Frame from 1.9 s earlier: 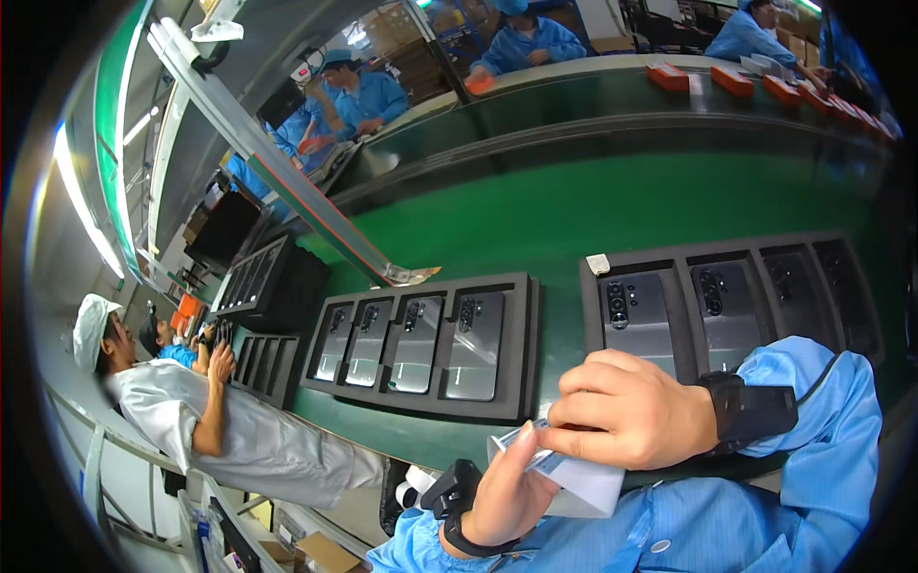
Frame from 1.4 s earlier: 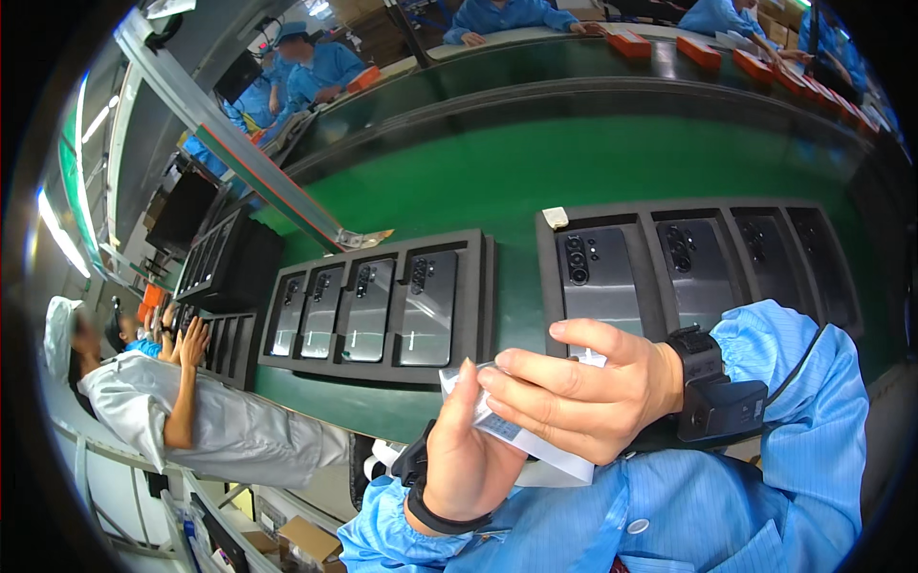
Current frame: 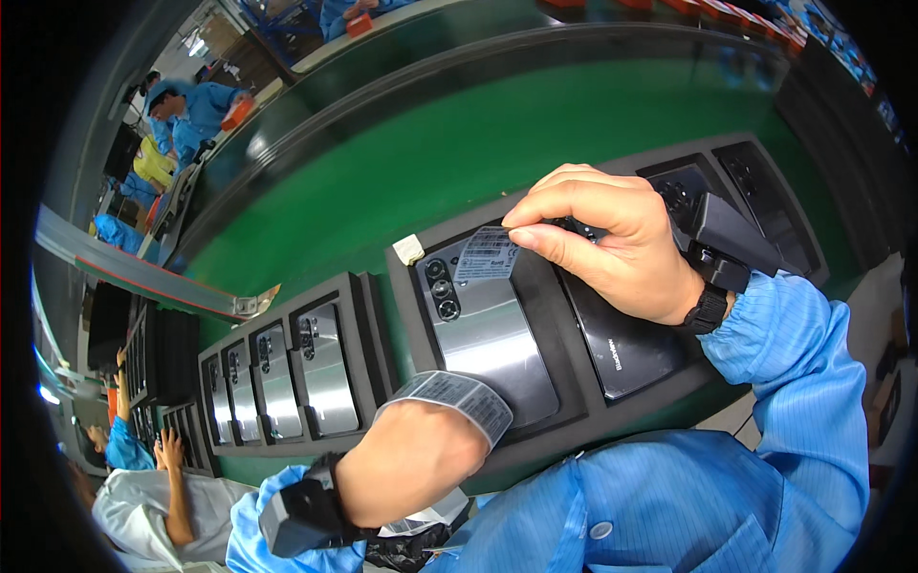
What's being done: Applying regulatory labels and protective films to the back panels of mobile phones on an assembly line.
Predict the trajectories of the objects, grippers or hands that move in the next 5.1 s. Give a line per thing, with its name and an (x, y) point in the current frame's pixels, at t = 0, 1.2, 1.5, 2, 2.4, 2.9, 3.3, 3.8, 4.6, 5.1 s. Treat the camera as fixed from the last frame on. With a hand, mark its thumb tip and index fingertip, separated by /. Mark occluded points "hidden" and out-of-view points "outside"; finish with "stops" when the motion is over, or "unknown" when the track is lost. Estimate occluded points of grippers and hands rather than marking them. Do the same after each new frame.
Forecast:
strip of printed labels: (456, 393) (487, 406) (463, 371) (464, 401) (449, 314) (380, 238) (382, 236) (383, 238) (373, 239) (347, 399)
regulatory label: (488, 255) (501, 267) (492, 248) (491, 254) (504, 238) (493, 356) (495, 359) (496, 360) (494, 355) (495, 351)
clear protective film: (485, 327) (485, 327) (485, 327) (485, 327) (485, 327) (462, 296) (464, 293) (466, 293) (472, 327) (525, 280)
left hand: (460, 454)/(458, 439) (460, 450)/(460, 450) (470, 444)/(466, 414) (470, 465)/(465, 468) (473, 364)/(476, 338) (418, 237)/(422, 243) (419, 239)/(426, 245) (422, 242)/(426, 250) (409, 240)/(416, 247) (380, 423)/(404, 390)
right hand: (524, 239)/(518, 224) (531, 255)/(523, 250) (518, 237)/(506, 235) (519, 242)/(506, 239) (527, 232)/(514, 233) (495, 349)/(507, 333) (495, 349)/(506, 331) (493, 350)/(505, 332) (481, 335)/(413, 280) (531, 446)/(502, 423)

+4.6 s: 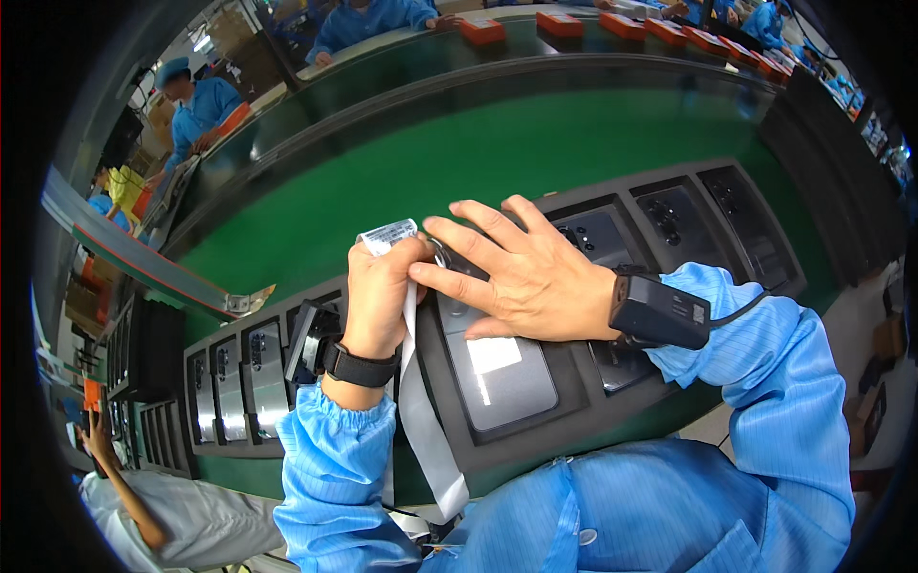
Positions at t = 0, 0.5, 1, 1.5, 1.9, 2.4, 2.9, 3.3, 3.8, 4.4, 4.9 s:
strip of printed labels: (389, 236) (364, 376) (480, 476) (493, 434) (521, 287) (567, 324) (564, 340) (602, 340) (512, 187) (521, 188) (520, 188)
regulatory label: hidden hidden (456, 462) (499, 464) (694, 292) (674, 243) (634, 223) (626, 215) (623, 299) stops
clear protective film: (480, 318) (537, 269) stops
left hand: (423, 240)/(428, 247) (397, 399)/(417, 372) (460, 453)/(516, 408) (422, 387)/(494, 341) (578, 352)/(572, 300) (586, 394)/(577, 386) (593, 389)/(591, 391) (589, 380)/(598, 370) (553, 205)/(543, 206) (561, 202)/(547, 215) (558, 205)/(544, 217)
right hand: (482, 334)/(426, 274) (536, 428)/(508, 406) (502, 457)/(472, 437) (559, 454)/(543, 448) (710, 288)/(721, 243) (689, 231)/(693, 215) (655, 215)/(649, 207) (646, 208)/(632, 205) (626, 289)/(630, 283) stops

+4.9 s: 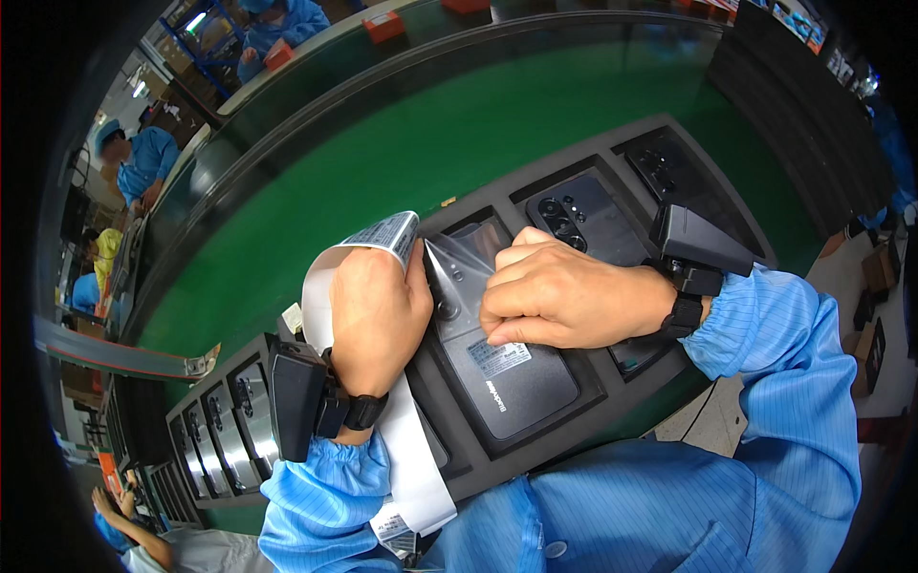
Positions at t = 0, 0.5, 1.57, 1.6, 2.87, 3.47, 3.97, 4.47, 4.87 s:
strip of printed labels: (370, 238) (374, 237) (367, 501) (369, 505) outside (214, 513) (403, 190) (527, 301) (549, 350)
regulatory label: (499, 355) (489, 356) (499, 334) stops
regulatory label: hidden hidden (342, 471) (344, 478) (474, 533) (643, 217) (678, 223) (705, 228) (700, 247)
clear protective film: (469, 279) (471, 280) (476, 307) stops
left hand: (418, 246)/(407, 262) (420, 244)/(412, 256) (428, 514)/(448, 454) (431, 519)/(449, 459) unknown
right hand: (497, 344)/(512, 332) (507, 357)/(510, 326) (427, 501)/(381, 463) (426, 505)/(383, 473) (547, 562)/(508, 557) (701, 201)/(687, 168) (751, 278)/(762, 267) (724, 218)/(721, 201) (730, 242)/(715, 224)

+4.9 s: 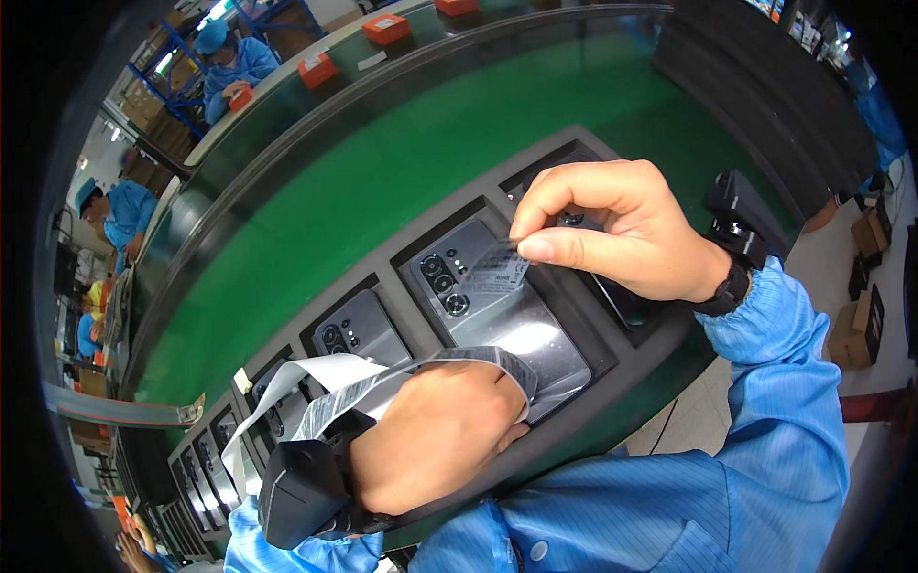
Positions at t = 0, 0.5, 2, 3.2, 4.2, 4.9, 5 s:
strip of printed labels: (423, 365) (385, 383) (357, 246) (362, 249) (309, 294) (312, 417) (308, 422)
regulatory label: (498, 268) (516, 228) (525, 340) (529, 334) (528, 350) hidden hidden
clear protective film: (502, 315) (502, 315) (477, 271) (482, 268) (568, 311) stops
left hand: (525, 433)/(490, 416) (542, 427)/(512, 404) (416, 246)/(418, 266) (420, 252)/(423, 271) (382, 337)/(411, 278) (325, 377)/(402, 336) (316, 372)/(396, 324)
right hand: (528, 256)/(519, 242) (548, 211)/(533, 211) (521, 329)/(533, 313) (523, 331)/(528, 314) (495, 344)/(447, 271) (443, 405)/(390, 404) (452, 407)/(402, 405)

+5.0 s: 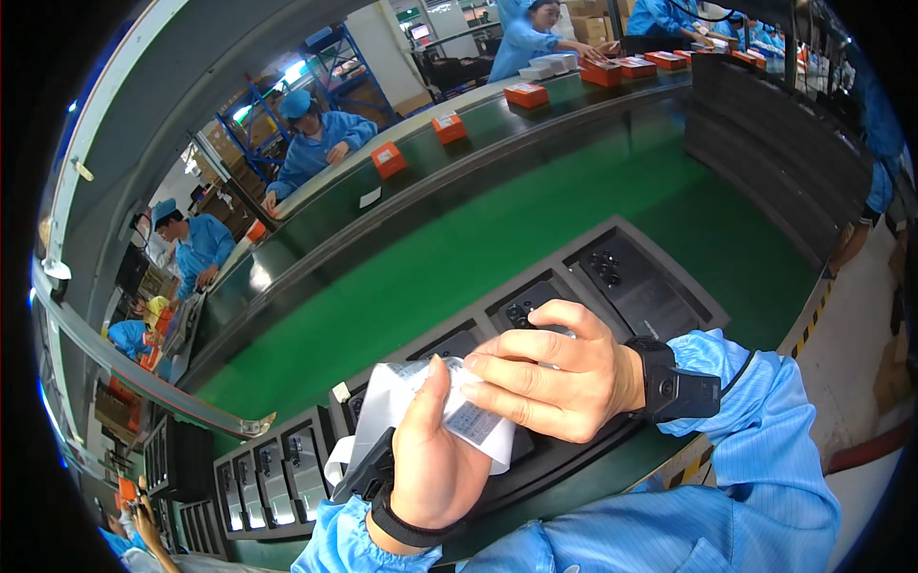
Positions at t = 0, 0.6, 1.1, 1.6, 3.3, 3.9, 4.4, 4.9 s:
strip of printed labels: (416, 394) (556, 246) (626, 315) (576, 237) (563, 210) (553, 219) (561, 270) outside
regulatory label: (472, 417) (682, 240) (684, 239) (675, 306) (672, 271) (665, 290) stops
clear protective film: (635, 284) (635, 284) (635, 284) (637, 269) (628, 241) (643, 262) (651, 286) (651, 286)
left hand: (429, 363)/(481, 342) (614, 311)/(606, 283) (659, 347)/(655, 337) (603, 247)/(592, 247) (595, 222)/(589, 227) (597, 231)/(590, 230) (660, 325)/(636, 335) unknown
right hand: (510, 394)/(481, 383) (691, 243)/(688, 200) (690, 241)/(683, 234) (676, 296)/(672, 290) (668, 276)/(672, 263) (672, 262)/(642, 230) (690, 191)/(674, 162) (341, 443)/(333, 422)

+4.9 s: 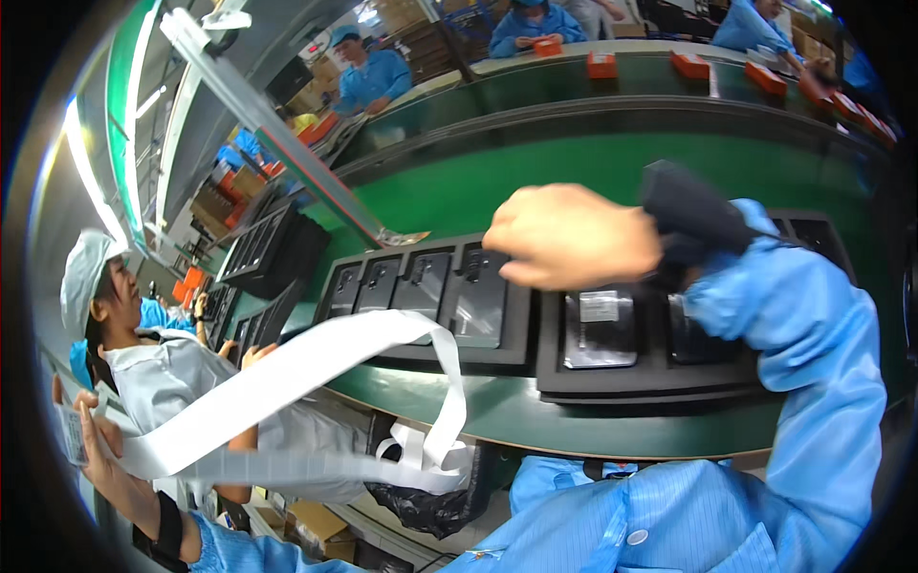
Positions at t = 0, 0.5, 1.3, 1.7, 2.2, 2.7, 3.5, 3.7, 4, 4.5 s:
strip of printed labels: (215, 415) (270, 493) (347, 433) (368, 416) (424, 396) (486, 349) (382, 379) (249, 471) (254, 392) (263, 390)
black foam tray of phones: (267, 324) (267, 324) (377, 287) (391, 246) (583, 295) (673, 306) (524, 362) stops
left hand: (86, 419)/(86, 392) outside/(158, 559) (286, 283)/(294, 277) (333, 386)/(353, 388) (366, 331)/(382, 321) (535, 363)/(509, 366) (411, 408)/(432, 410) (277, 526)/(303, 527) outside (324, 560)/(332, 552)
right hand: (518, 272)/(516, 249) (471, 359)/(465, 346) (436, 344)/(438, 335) (499, 309)/(480, 272) (837, 384)/(867, 355) (850, 362)/(855, 342) (540, 323)/(432, 269) (282, 441)/(232, 410) (151, 305)/(147, 298) (155, 158)/(148, 149)

